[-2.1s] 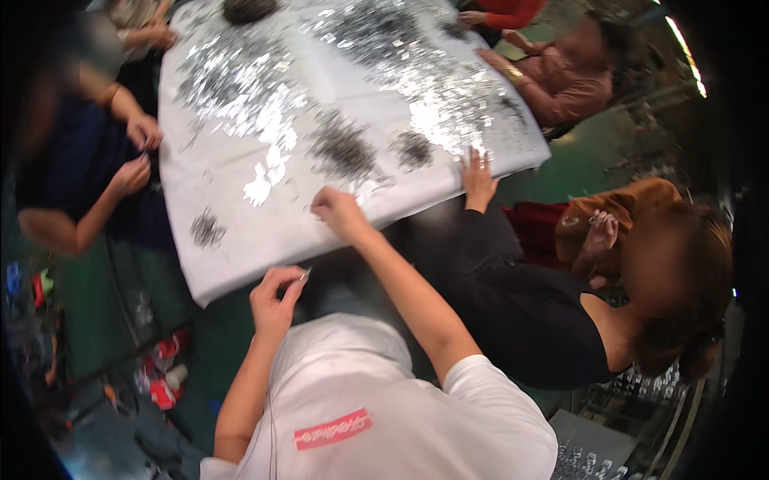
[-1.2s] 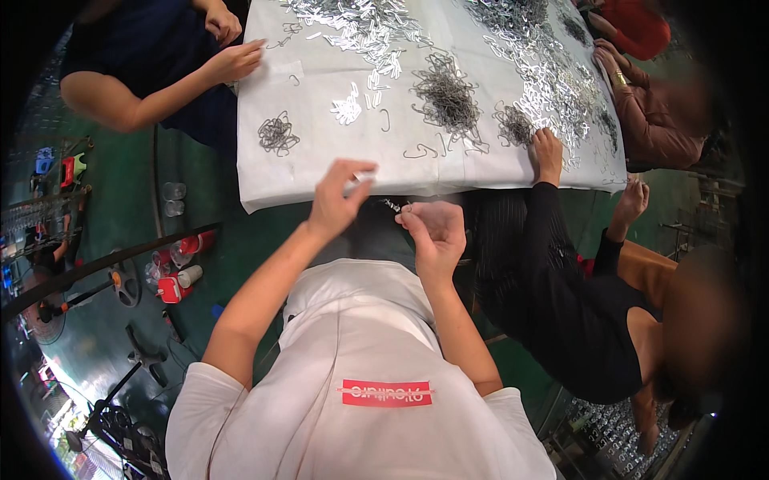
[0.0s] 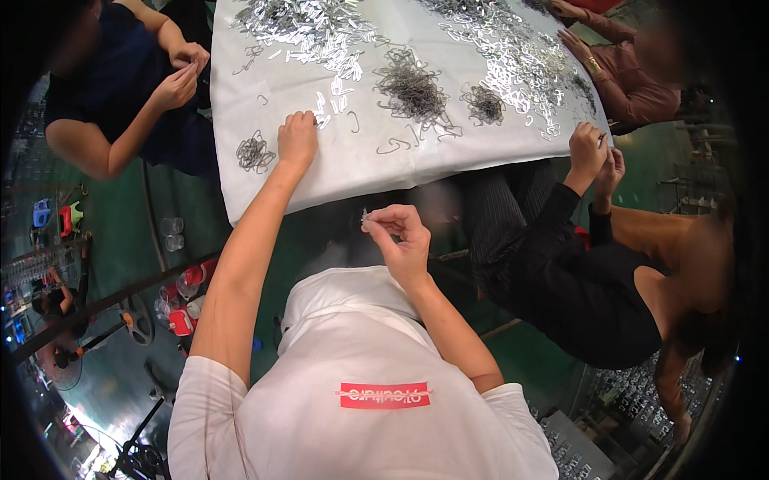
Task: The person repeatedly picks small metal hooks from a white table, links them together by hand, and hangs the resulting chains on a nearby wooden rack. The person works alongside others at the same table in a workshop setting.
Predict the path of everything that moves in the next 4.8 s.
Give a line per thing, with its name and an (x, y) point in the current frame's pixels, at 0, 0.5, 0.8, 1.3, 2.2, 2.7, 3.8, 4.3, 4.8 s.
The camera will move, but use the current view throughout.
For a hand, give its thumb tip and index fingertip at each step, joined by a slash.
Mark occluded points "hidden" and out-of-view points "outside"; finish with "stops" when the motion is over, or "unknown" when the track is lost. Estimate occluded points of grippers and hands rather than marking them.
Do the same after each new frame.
long chain of metal hooks and clips: (365, 218) (364, 217) (365, 204) (367, 200) (381, 202) (386, 205) (381, 198) (372, 196) (367, 197)
left hand: (313, 126)/(310, 120) (340, 173)/(340, 162) (359, 192)/(363, 190) (361, 206)/(364, 198) (368, 212)/(371, 205) (375, 210)/(378, 201) (331, 128)/(328, 123) (371, 182)/(376, 177) (360, 203)/(363, 195)
right hand: (370, 223)/(380, 215) (366, 218)/(375, 213) (369, 212)/(379, 204) (404, 192)/(408, 187) (394, 186)/(402, 177) (397, 199)/(409, 196) (385, 209)/(397, 213) (381, 201)/(390, 204) (394, 193)/(402, 186)

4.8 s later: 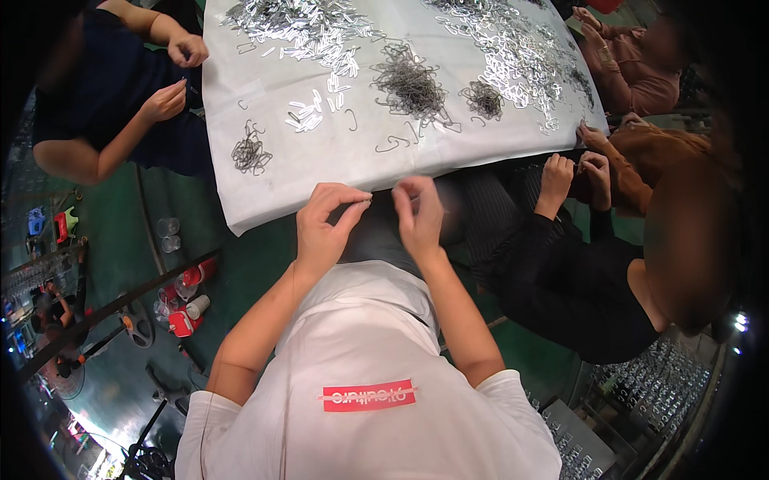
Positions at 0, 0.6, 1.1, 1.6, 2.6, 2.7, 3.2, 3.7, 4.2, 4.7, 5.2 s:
long chain of metal hooks and clips: (369, 198) (371, 206) (369, 214) (371, 214) (413, 217) (421, 212) (450, 252) (382, 426) outside outside outside
left hand: (361, 205)/(364, 197) (368, 217)/(370, 207) (364, 220)/(363, 210) (366, 227)/(370, 216) (400, 236)/(402, 210) (411, 229)/(415, 203) (394, 185)/(408, 168) (373, 275)/(387, 278) (381, 388)/(387, 389) (400, 446)/(405, 445) (395, 440)/(401, 440)
right hand: (395, 192)/(403, 185) (389, 110)/(390, 108) (394, 112)/(392, 108) (381, 116)/(382, 114) (424, 224)/(424, 222) (432, 221)/(433, 220) (493, 300)/(495, 296) outside outside outside outside

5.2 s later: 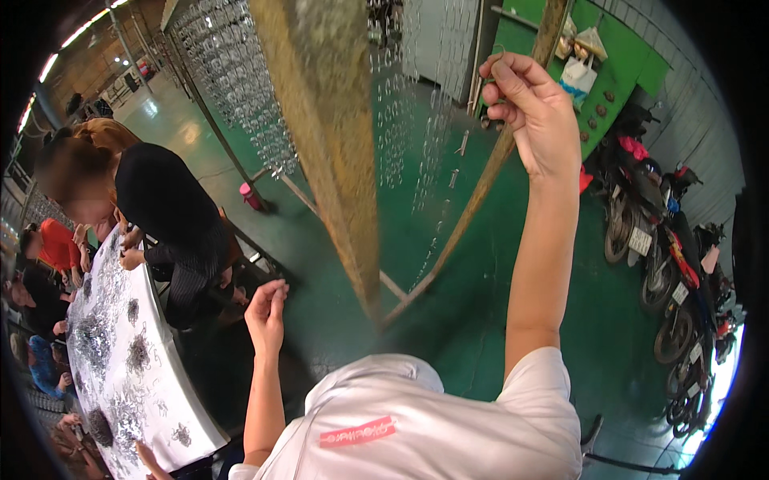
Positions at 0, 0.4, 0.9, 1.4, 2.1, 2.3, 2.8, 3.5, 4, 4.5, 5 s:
long chain of metal hooks and clips: (454, 180) (449, 117) (445, 98) (452, 119) (423, 162) (423, 162) (405, 155) (420, 153) (420, 153) hidden hidden
left hand: (279, 291)/(283, 283) (289, 302)/(291, 295) (288, 312)/(289, 305) (291, 311)/(293, 303) (284, 312)/(286, 304) (276, 319)/(278, 311) (271, 328)/(273, 321) (297, 332)/(299, 326) (267, 353)/(271, 342) (184, 366)/(185, 363) (160, 396)/(157, 400)
right hand: (501, 64)/(489, 60) outside outside outside (440, 203)/(445, 201) (409, 241)/(417, 228) (395, 227)/(396, 227) (415, 315)/(418, 321) (276, 363)/(281, 371) (200, 373)/(208, 374) (175, 353)/(183, 351)

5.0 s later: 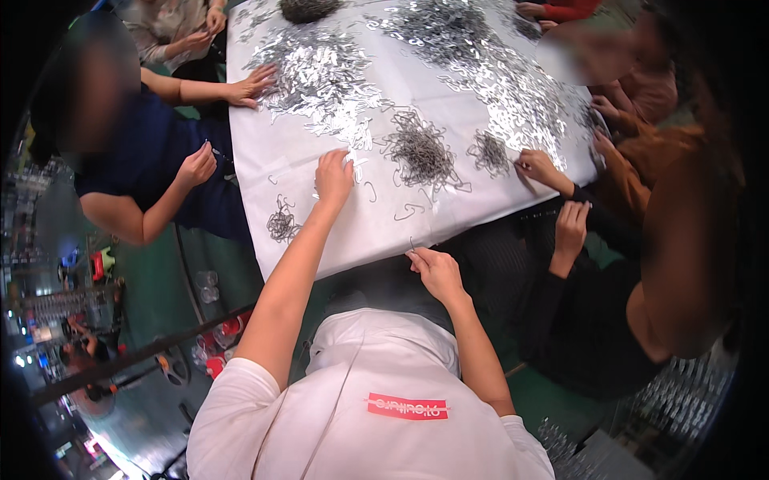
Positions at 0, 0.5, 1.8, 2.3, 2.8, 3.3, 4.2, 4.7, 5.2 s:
short chain of metal hooks and clips: (411, 246) (407, 226) (351, 206) (333, 196) (282, 268) (311, 275) (297, 261) (279, 275) (276, 278)
dark wire hook: (371, 192) (371, 192) (371, 192) (371, 192) (371, 192) (371, 192) (371, 192) (366, 212) (316, 237)
dark wire hook: hidden hidden (414, 212) (414, 212) (414, 212) (414, 212) (392, 219) (315, 242) (315, 242)
left hand: (354, 163)/(348, 150) (357, 177)/(352, 164) (343, 193)/(347, 193) (328, 198)/(327, 191) (279, 267)/(276, 262) (308, 275)/(305, 270) (294, 265)/(293, 260) (276, 278)/(274, 272) (273, 282)/(271, 276)
right hand: (412, 254)/(414, 260) (410, 233)/(409, 238) (353, 220)/(350, 225) (397, 190)/(402, 184) (300, 222)/(302, 215) (419, 195)/(420, 192) (394, 221)/(396, 218) (378, 210)/(384, 205) (398, 200)/(399, 196)

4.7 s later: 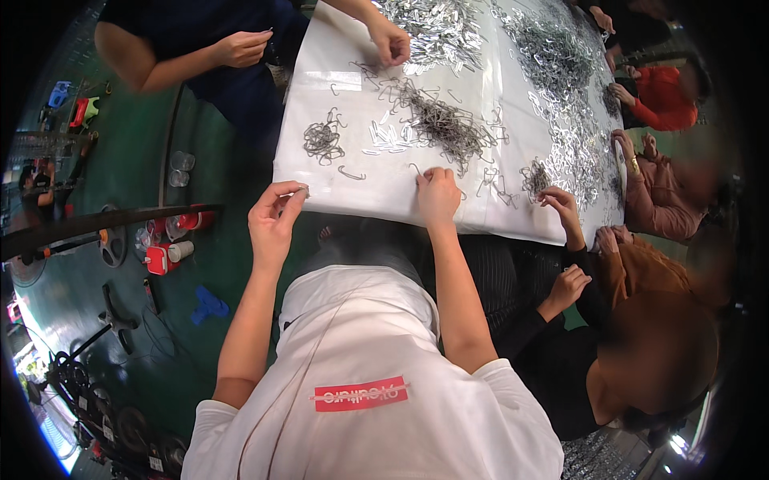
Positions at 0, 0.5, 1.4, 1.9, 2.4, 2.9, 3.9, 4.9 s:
short chain of metal hooks and clips: (306, 193) (301, 196) (319, 202) (328, 193) (348, 190) (383, 187) (433, 224) (445, 196)
dark wire hook: (416, 172) (353, 170) (353, 170) (353, 170) (353, 170) (353, 170) (353, 170) hidden
small bunch of flat silver clips: (390, 137) (390, 137) (390, 137) (402, 144) (393, 129) (409, 143) stops
left hand: (302, 196)/(302, 188) (296, 198)/(296, 191) (316, 205)/(314, 199) (325, 198)/(324, 191) (345, 193)/(346, 187) (378, 190)/(380, 183) (420, 228)/(423, 222) (373, 155)/(374, 148)
right hand: (417, 175)/(424, 173) (441, 175)/(442, 172) (353, 153)/(360, 151) (392, 155)/(390, 143) (385, 137)/(384, 123) (485, 192)/(484, 194) (441, 224)/(439, 220) (445, 198)/(449, 197)

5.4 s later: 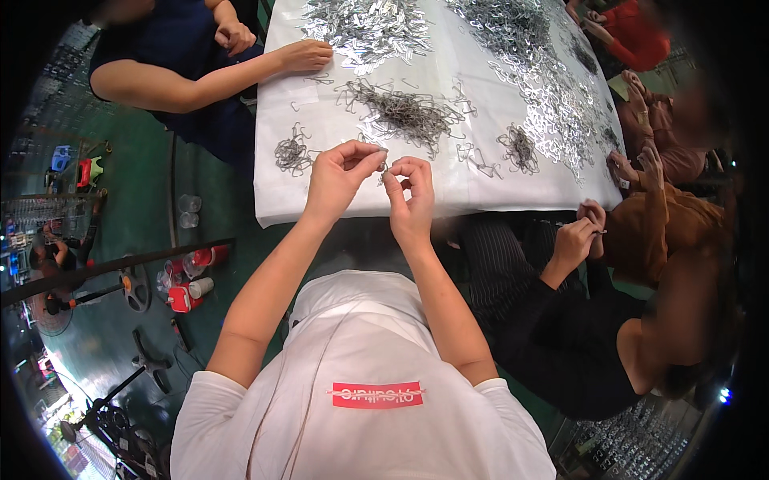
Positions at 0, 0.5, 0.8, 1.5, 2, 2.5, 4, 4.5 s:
short chain of metal hooks and clips: (383, 172) (334, 151) (327, 145) (357, 155) (400, 133) (400, 134) (397, 178) (403, 270)
left hand: (381, 155)/(382, 152) (332, 157)/(331, 151) (327, 154)/(324, 145) (350, 162)/(351, 150) (348, 145)/(346, 134) (354, 149)/(352, 145) (379, 194)/(383, 181) (396, 274)/(402, 267)
right hand: (386, 175)/(389, 174) (372, 146)/(381, 146) (374, 137)/(381, 137) (367, 148)/(365, 146) (397, 138)/(397, 134) (399, 137)/(402, 133) (477, 164)/(480, 160) unknown

